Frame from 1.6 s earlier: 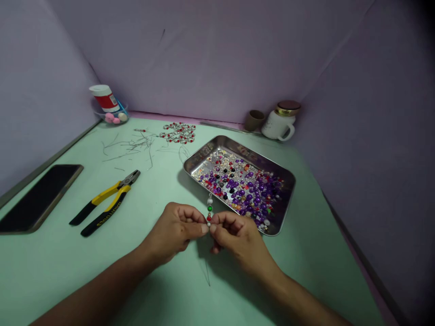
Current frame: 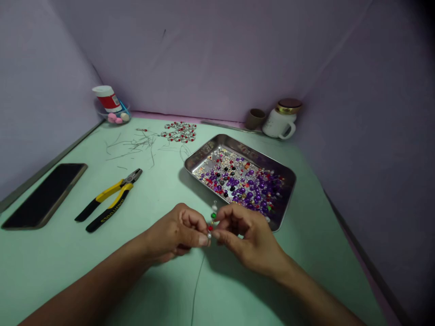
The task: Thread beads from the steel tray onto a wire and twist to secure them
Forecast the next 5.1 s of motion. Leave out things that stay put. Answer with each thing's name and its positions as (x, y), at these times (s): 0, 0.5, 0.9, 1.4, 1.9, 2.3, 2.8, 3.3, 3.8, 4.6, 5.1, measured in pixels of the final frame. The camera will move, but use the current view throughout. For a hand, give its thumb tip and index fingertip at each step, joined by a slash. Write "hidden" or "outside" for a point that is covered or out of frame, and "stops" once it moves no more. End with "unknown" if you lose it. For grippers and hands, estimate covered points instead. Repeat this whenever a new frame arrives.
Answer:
beaded wire: (211, 228) (224, 267) (215, 245) (206, 215) (208, 211) (210, 209) (218, 217) (218, 216) (224, 221) (214, 216) (214, 219)
left hand: (209, 242)/(203, 243) (215, 281)/(206, 287) (209, 259)/(202, 254) (204, 226)/(203, 222) (207, 224)/(203, 219) (211, 220)/(205, 219) (218, 226)/(208, 225) (216, 224)/(215, 230) (222, 229)/(217, 234) (220, 226)/(211, 228) (215, 232)/(211, 227)
right hand: (215, 234)/(215, 226) (221, 250)/(223, 234) (214, 231)/(213, 249) (227, 246)/(221, 270) (226, 246)/(223, 266) (219, 233)/(223, 227) (215, 226)/(218, 219) (217, 223)/(218, 218) (222, 217)/(224, 212) (209, 239)/(219, 238) (224, 233)/(224, 239)

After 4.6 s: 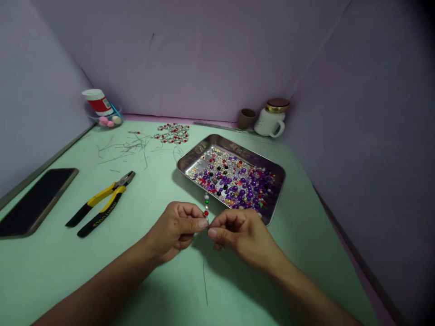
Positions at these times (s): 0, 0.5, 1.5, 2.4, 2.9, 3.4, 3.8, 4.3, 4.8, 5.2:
beaded wire: (206, 214) (206, 217) (208, 216) (209, 224) (218, 232) (211, 223) (210, 223) (209, 227) (208, 234) (209, 224)
left hand: (211, 223)/(203, 225) (206, 229)/(203, 225) (210, 224)/(203, 227) (209, 234)/(202, 235) (215, 244)/(214, 252) (213, 231)/(207, 240) (211, 226)/(206, 239) (207, 232)/(207, 236) (205, 236)/(206, 238) (209, 224)/(207, 227)
right hand: (201, 236)/(211, 235) (216, 230)/(216, 236) (210, 223)/(210, 225) (209, 231)/(211, 234) (210, 219)/(222, 236) (210, 224)/(212, 230) (209, 224)/(211, 227) (209, 229)/(207, 232) (208, 232)/(208, 235) (209, 221)/(209, 227)

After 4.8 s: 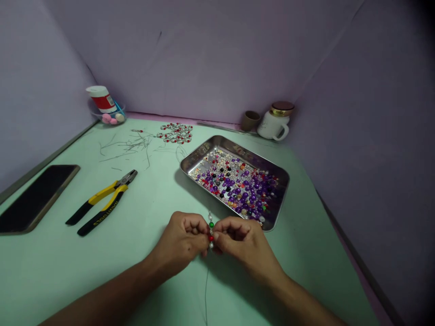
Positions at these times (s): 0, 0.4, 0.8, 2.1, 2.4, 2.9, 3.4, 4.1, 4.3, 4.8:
beaded wire: (211, 237) (212, 227) (211, 226) (197, 203) (197, 203) (198, 205) (200, 206) (201, 207) (201, 207) (199, 203)
left hand: (208, 240)/(209, 241) (212, 227)/(210, 230) (214, 224)/(210, 226) (205, 206)/(194, 218) (204, 205)/(195, 220) (205, 209)/(194, 219) (206, 212)/(196, 220) (206, 212)/(198, 220) stops
right hand: (211, 235)/(211, 238) (213, 224)/(212, 230) (208, 245)/(212, 222) (268, 178)/(266, 181) (264, 172)/(256, 174) (264, 209)/(255, 211) (269, 199)/(262, 204) (255, 181)/(242, 177) (263, 199)/(263, 206) (233, 226)/(229, 226)

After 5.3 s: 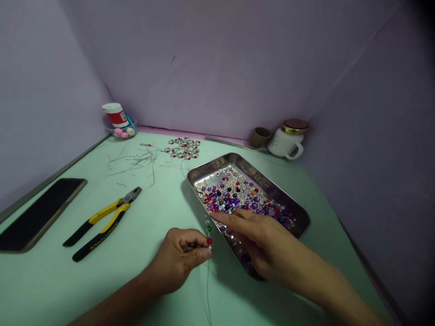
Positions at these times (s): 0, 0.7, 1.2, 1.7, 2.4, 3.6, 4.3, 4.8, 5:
beaded wire: (209, 241) (210, 241) (209, 239) (207, 235) (205, 230) stops
left hand: (213, 251)/(207, 258) (214, 253)/(207, 260) (214, 250)/(208, 256) (213, 244)/(207, 250) (212, 238)/(205, 247) (211, 237)/(205, 247) (215, 235)/(209, 244) stops
right hand: (240, 239)/(210, 219) (238, 243)/(205, 231) (239, 249)/(205, 240) (238, 250)/(206, 243) (283, 210)/(273, 207) (274, 191)/(272, 191) (284, 195)/(284, 194) (278, 214)/(271, 216) (284, 207)/(285, 213)

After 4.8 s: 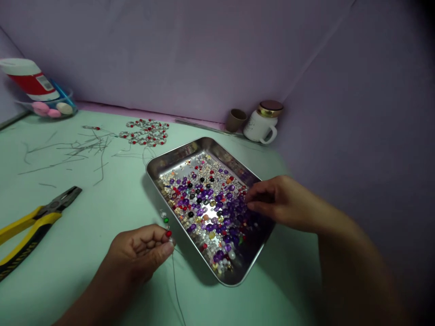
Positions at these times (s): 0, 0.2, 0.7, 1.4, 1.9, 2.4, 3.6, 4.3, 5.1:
steel tray of beads: (211, 205) (211, 205) (211, 205) (211, 205) (211, 205) (211, 205) (218, 216) stops
right hand: (252, 206)/(245, 207) (259, 197)/(259, 203) (285, 187)/(280, 188) (267, 199)/(258, 200) (251, 224)/(249, 216) (234, 206)/(223, 195) (228, 288)/(203, 300) (254, 200)/(236, 191) (265, 200)/(250, 198)

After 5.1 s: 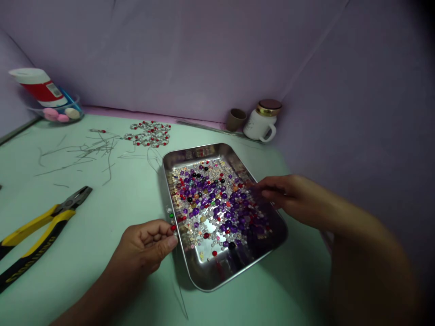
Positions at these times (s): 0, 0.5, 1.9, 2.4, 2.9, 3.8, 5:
right hand: (263, 195)/(250, 195) (262, 211)/(246, 202) (240, 211)/(232, 213) (220, 229)/(218, 232) (230, 207)/(230, 209) (241, 222)/(235, 227) (221, 233)/(218, 240)

